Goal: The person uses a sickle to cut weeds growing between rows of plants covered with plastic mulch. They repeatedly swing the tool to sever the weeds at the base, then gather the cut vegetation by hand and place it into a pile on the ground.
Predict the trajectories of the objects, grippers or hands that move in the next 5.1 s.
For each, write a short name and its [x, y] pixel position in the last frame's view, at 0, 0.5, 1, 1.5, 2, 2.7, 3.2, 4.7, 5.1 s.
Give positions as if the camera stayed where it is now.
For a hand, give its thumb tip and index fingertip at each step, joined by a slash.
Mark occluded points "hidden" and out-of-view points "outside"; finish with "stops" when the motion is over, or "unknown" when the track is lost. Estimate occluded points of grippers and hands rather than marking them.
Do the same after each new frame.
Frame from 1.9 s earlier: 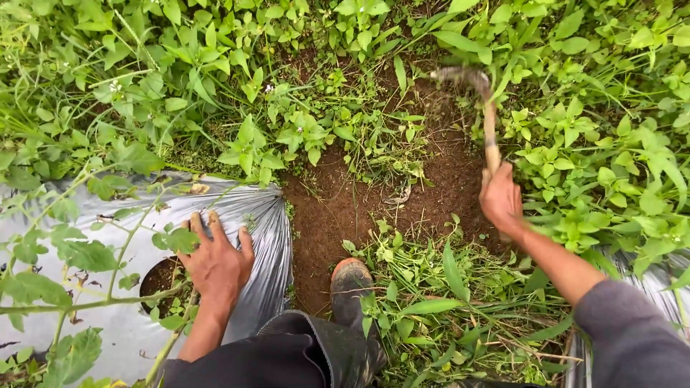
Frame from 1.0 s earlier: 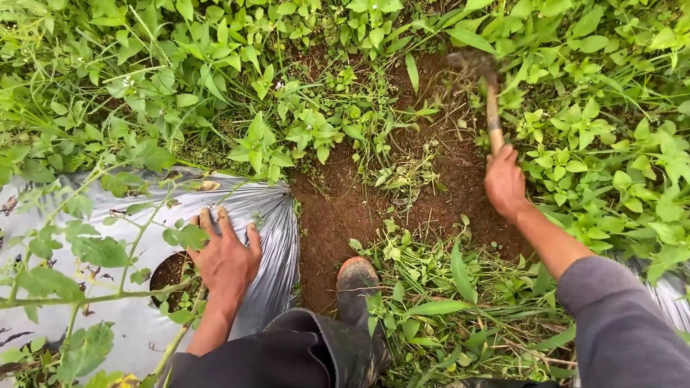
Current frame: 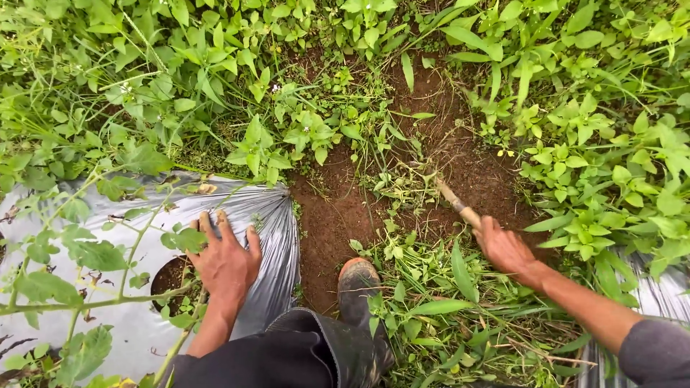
sickle with wooden handle: [448, 195] [431, 112] [441, 129] [426, 114] [446, 121] [411, 136] [402, 95] [444, 105] [403, 117]
right hand: [480, 235]/[482, 231] [431, 151]/[435, 152] [450, 171]/[455, 170] [434, 161]/[439, 158] [452, 167]/[458, 164] [429, 177]/[434, 173] [416, 137]/[421, 132] [449, 147]/[456, 148] [415, 150]/[420, 149]

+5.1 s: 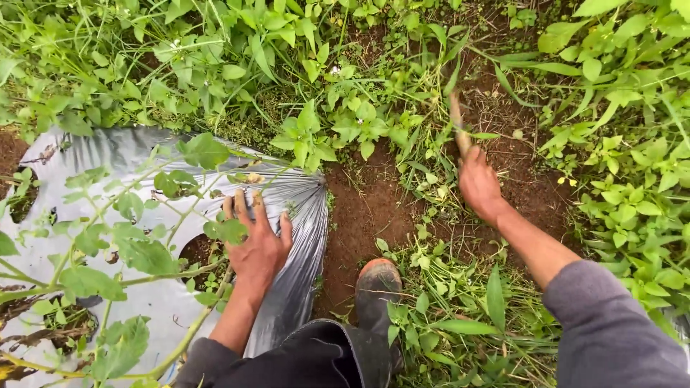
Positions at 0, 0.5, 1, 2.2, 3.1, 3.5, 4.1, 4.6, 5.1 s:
sickle with wooden handle: [458, 123] [483, 107] [487, 188] [555, 52] [485, 123] [508, 115] [482, 121] [531, 89] [481, 153]
right hand: [464, 161]/[468, 159] [484, 149]/[489, 146] [523, 223]/[524, 217] [541, 111]/[560, 89] [482, 167]/[491, 170] [501, 160]/[510, 157] [471, 173]/[484, 175] [510, 149]/[523, 140] [484, 196]/[495, 196]

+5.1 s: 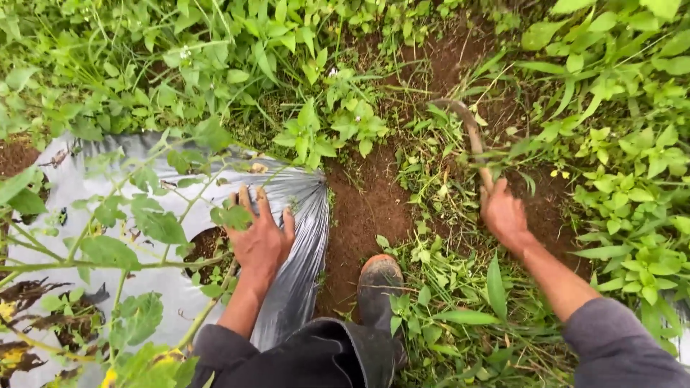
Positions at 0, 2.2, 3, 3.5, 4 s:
sickle with wooden handle: [477, 149] [460, 146] [461, 155] [545, 140] [484, 147]
right hand: [481, 190]/[491, 190] [473, 185]/[475, 194] [481, 192]/[489, 192] [560, 182]/[578, 179] [496, 187]/[502, 193]

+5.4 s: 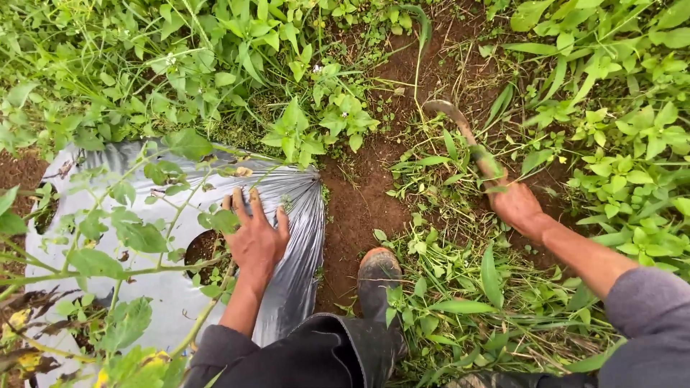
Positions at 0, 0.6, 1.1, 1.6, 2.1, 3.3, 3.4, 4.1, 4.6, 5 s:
sickle with wooden handle: [472, 142] [446, 149] [527, 199] [464, 144] [383, 171] [399, 229] [396, 226] [401, 201] [397, 214] [380, 205]
pile of cut weeds: [480, 305] [480, 305] [480, 305] [480, 305] [480, 305] [492, 317] [491, 315] [488, 313] [483, 311] [468, 305]
left hand: [278, 211]/[255, 195] [281, 209]/[257, 195] [285, 211]/[253, 191] [387, 206]/[377, 184] [381, 190]/[370, 182] [379, 252]/[379, 236] [387, 258]/[381, 240] [392, 217]/[380, 224] [385, 231]/[376, 238] [369, 233]/[357, 229]
right hand: [483, 194]/[490, 189] [464, 180]/[468, 185] [563, 224]/[576, 221] [478, 206]/[466, 202] [426, 213]/[430, 177] [457, 288]/[456, 269] [458, 285]/[456, 267] [460, 273]/[457, 259] [452, 263]/[456, 254] [432, 167]/[432, 150]

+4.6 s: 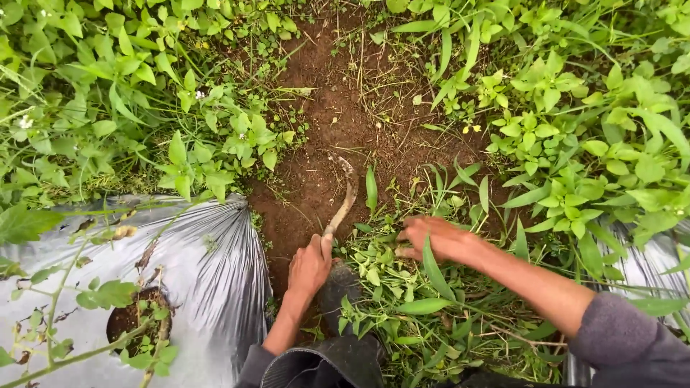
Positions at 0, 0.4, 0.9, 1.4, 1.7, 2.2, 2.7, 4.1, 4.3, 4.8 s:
sickle with wooden handle: [339, 218] [319, 213] [316, 197] [306, 232] [306, 256] [310, 299] [307, 320] [321, 351] [324, 344] [337, 229]
pile of cut weeds: [442, 293] [428, 291] [428, 291] [428, 291] [428, 291] [428, 291] [428, 291] [432, 284] [434, 293] [443, 343]
left hand: [328, 239]/[325, 247] [312, 246]/[301, 243] [317, 227]/[313, 207] [320, 288]/[297, 260] [319, 304]/[304, 304] [318, 334]/[305, 337] [317, 358]/[301, 367] outside [334, 381]/[320, 383] [331, 261]/[319, 252]
right hand: [398, 255]/[403, 243] [362, 161]/[358, 143] [399, 231]/[405, 231] [381, 218]/[386, 210] [328, 151]/[341, 127] [329, 174]/[336, 185] [344, 185]/[353, 173] [414, 347]/[389, 293] [410, 347]/[391, 297] outside/[449, 380]

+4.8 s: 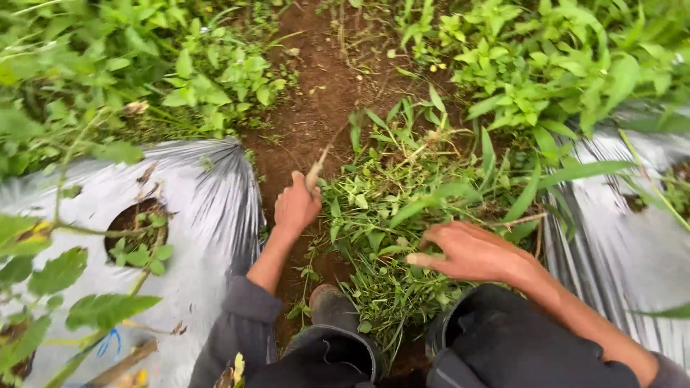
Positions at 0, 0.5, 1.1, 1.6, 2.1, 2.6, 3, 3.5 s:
pile of cut weeds: [415, 216] [421, 229] [430, 231] [430, 241] [425, 239] [427, 234] [428, 232] [423, 227]
left hand: [316, 193]/[305, 188] [332, 216]/[334, 212] [333, 234]/[338, 231] [329, 238]/[333, 237] [332, 239]/[335, 238] [334, 236]/[335, 237] [328, 221]/[329, 224] [337, 219]/[330, 221]
right hand: [410, 266]/[425, 258] [433, 250]/[451, 280] [418, 250]/[437, 270] [502, 314]/[541, 334] [500, 317]/[525, 311] [501, 282]/[515, 290] [520, 265]/[519, 276] [474, 253]/[480, 259]

